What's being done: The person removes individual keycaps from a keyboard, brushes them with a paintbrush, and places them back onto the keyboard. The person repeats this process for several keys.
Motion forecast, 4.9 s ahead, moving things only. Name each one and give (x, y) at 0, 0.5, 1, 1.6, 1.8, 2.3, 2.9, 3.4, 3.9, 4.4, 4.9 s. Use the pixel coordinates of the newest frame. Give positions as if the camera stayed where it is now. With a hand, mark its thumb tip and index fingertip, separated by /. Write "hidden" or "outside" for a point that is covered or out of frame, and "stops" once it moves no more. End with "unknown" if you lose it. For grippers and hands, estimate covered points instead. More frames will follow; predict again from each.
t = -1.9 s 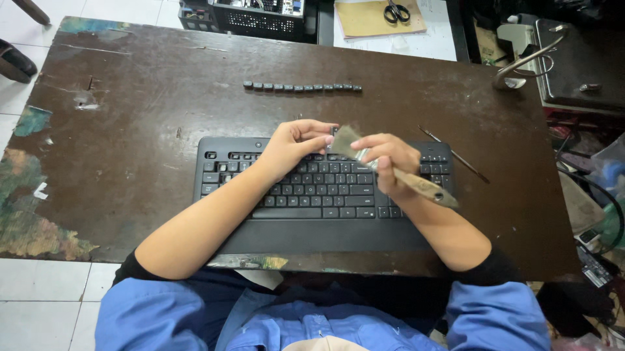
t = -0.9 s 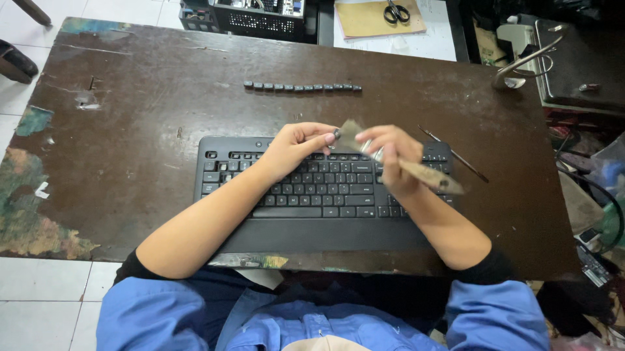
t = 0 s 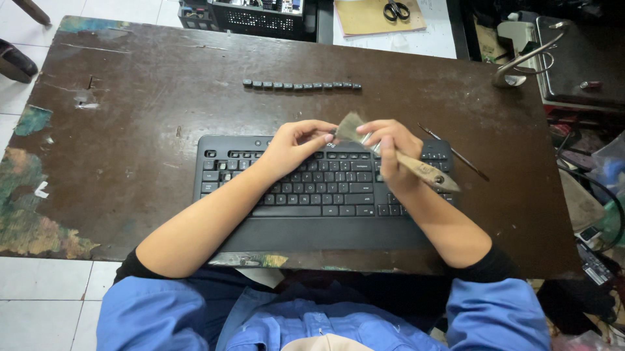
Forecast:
wide paintbrush with wooden handle: (396, 157) (399, 154) (386, 161) (379, 166) (379, 159) (380, 157) (381, 152) (380, 153) (382, 157) (381, 158) (374, 163)
small black keycap: (335, 134) (331, 134) (326, 138) stops
left hand: (334, 138)/(340, 125) (331, 144)/(332, 128) (328, 145)/(329, 130) (321, 143)/(328, 130) (320, 141)/(325, 111) (320, 143)/(327, 119) (321, 143)/(327, 118) (321, 142)/(327, 118) (327, 145)/(331, 131) stops
right hand: (385, 134)/(369, 148) (392, 131)/(373, 144) (370, 139)/(358, 151) (359, 155)/(351, 159) (362, 140)/(355, 151) (361, 140)/(353, 149) (365, 135)/(357, 144) (363, 134)/(356, 146) (363, 142)/(356, 148) (364, 141)/(352, 149) (355, 146)/(350, 155)

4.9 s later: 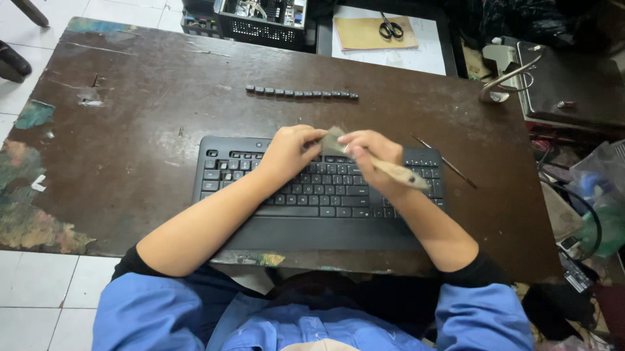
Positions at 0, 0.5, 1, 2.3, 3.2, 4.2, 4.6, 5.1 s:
wide paintbrush with wooden handle: (372, 162) (402, 158) (414, 172) stops
small black keycap: (322, 140) (332, 135) (318, 138) (357, 149) (348, 149) (368, 149) (360, 157) (359, 156)
left hand: (322, 147)/(329, 135) (327, 137)/(330, 137) (312, 139)/(319, 141) (328, 172)/(330, 160) (345, 149)/(348, 148) (339, 158)/(340, 148) (347, 175)/(350, 157) (353, 187)/(353, 159)
right hand: (354, 146)/(348, 156) (392, 151)/(406, 143) (338, 152)/(336, 132) (357, 151)/(355, 148) (346, 154)/(351, 148) (367, 153)/(364, 146) (362, 161)/(361, 154) (361, 162)/(359, 156)

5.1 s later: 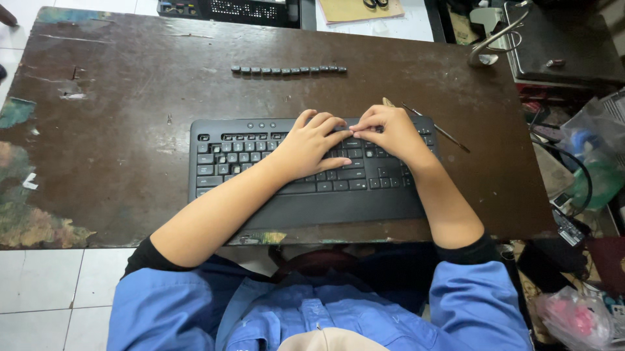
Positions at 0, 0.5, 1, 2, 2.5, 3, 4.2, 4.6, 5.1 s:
wide paintbrush with wooden handle: (406, 138) (406, 138) (406, 138) (406, 138) (406, 138) (406, 138) (381, 97) (387, 115) (385, 121)
small black keycap: (343, 69) (343, 69) (343, 69) (343, 69) (349, 65) (324, 111) (315, 100) (316, 104) (313, 100)
left hand: (348, 162)/(346, 136) (347, 161)/(344, 138) (338, 145)/(333, 135) (305, 105)/(304, 109) (307, 105)/(309, 105) (330, 118)/(330, 105) (316, 106)/(316, 94) (319, 110)/(315, 97) (314, 106)/(315, 96)
right hand: (354, 137)/(352, 131) (356, 137)/(356, 135) (351, 137)/(362, 144) (356, 98)/(361, 100) (350, 70)/(353, 69) (326, 118)/(324, 112) (372, 95)/(375, 92) (381, 108)/(356, 114) (374, 115)/(363, 105)

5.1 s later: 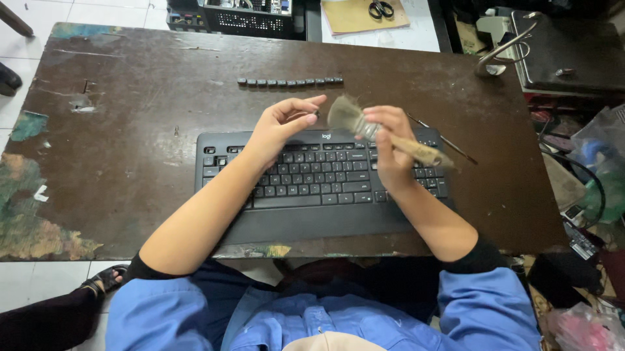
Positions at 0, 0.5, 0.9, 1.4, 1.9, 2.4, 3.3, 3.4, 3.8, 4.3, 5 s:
wide paintbrush with wooden handle: (389, 137) (369, 136) (372, 132) (369, 140) (373, 140) (374, 134) (378, 141) (379, 139) (380, 140) (386, 142) (389, 139)
small black keycap: (316, 114) (312, 111) (312, 106) (314, 108) (316, 113) (318, 117) (320, 122) (320, 125) (321, 131) (323, 130) (326, 138)
left hand: (318, 119)/(318, 110) (315, 115)/(317, 106) (311, 108)/(310, 100) (314, 112)/(315, 102) (314, 117)/(317, 110) (317, 122)/(319, 112) (321, 132)/(321, 116) (320, 135)/(320, 120) (323, 141)/(320, 124) (325, 141)/(320, 126) (323, 149)/(322, 130)
right hand: (378, 129)/(367, 119) (355, 138)/(362, 111) (369, 131)/(355, 119) (367, 132)/(363, 111) (369, 128)/(365, 111) (380, 123)/(364, 113) (377, 133)/(353, 137) (371, 127)/(353, 134) (371, 124)/(356, 132) (385, 123)/(365, 140) (383, 119)/(362, 135)

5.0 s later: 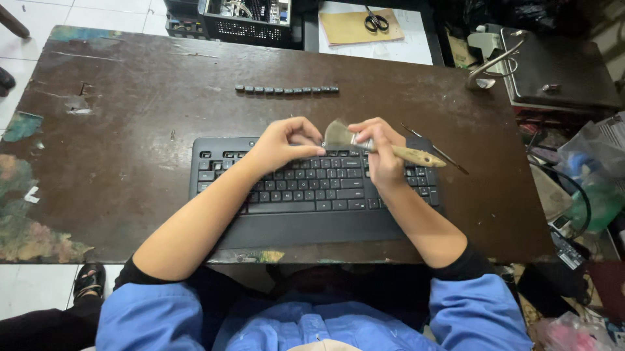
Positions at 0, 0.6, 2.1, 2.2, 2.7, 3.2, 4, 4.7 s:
wide paintbrush with wooden handle: (384, 147) (379, 144) (379, 142) (383, 143) (377, 150) (372, 149) (369, 153) (370, 158)
small black keycap: (322, 145) (323, 143) (322, 139) (323, 136) (316, 134) (313, 134) (311, 134) (314, 129)
left hand: (320, 156)/(319, 137) (323, 152)/(325, 121) (323, 148)/(324, 119) (321, 144)/(323, 118) (316, 134)/(318, 117) (316, 135)/(321, 119) (313, 135)/(319, 119) (316, 130)/(317, 124)
right hand: (378, 128)/(358, 143) (369, 123)/(352, 137) (370, 123)/(353, 135) (378, 122)/(359, 134) (369, 132)/(351, 145) (358, 130)/(347, 143) (357, 136)/(342, 150) (357, 145)/(345, 153)

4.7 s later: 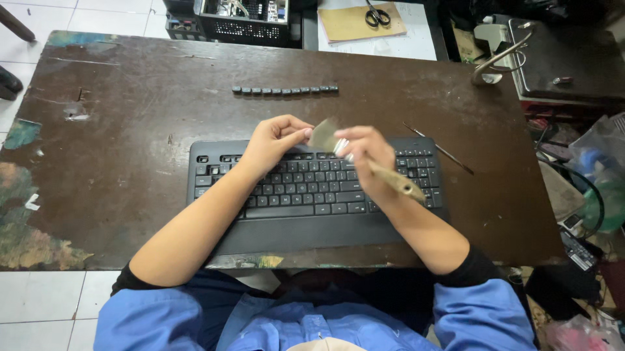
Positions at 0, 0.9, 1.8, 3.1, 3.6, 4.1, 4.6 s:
wide paintbrush with wooden handle: (367, 163) (350, 181) (350, 174) (392, 159) stops
small black keycap: (311, 132) (306, 132) (305, 131) (326, 145) (348, 132) (343, 153) (344, 153)
left hand: (312, 133)/(313, 126) (307, 130)/(304, 136) (308, 127)/(306, 135) (323, 149)/(327, 128) (320, 155)/(327, 141) (335, 178)/(333, 155) (340, 185)/(339, 156)
right hand: (353, 149)/(342, 157) (333, 171)/(327, 174) (334, 164)/(329, 169) (324, 151)/(323, 141) (352, 137)/(351, 128) (350, 156)/(347, 149) (349, 157)/(347, 152)

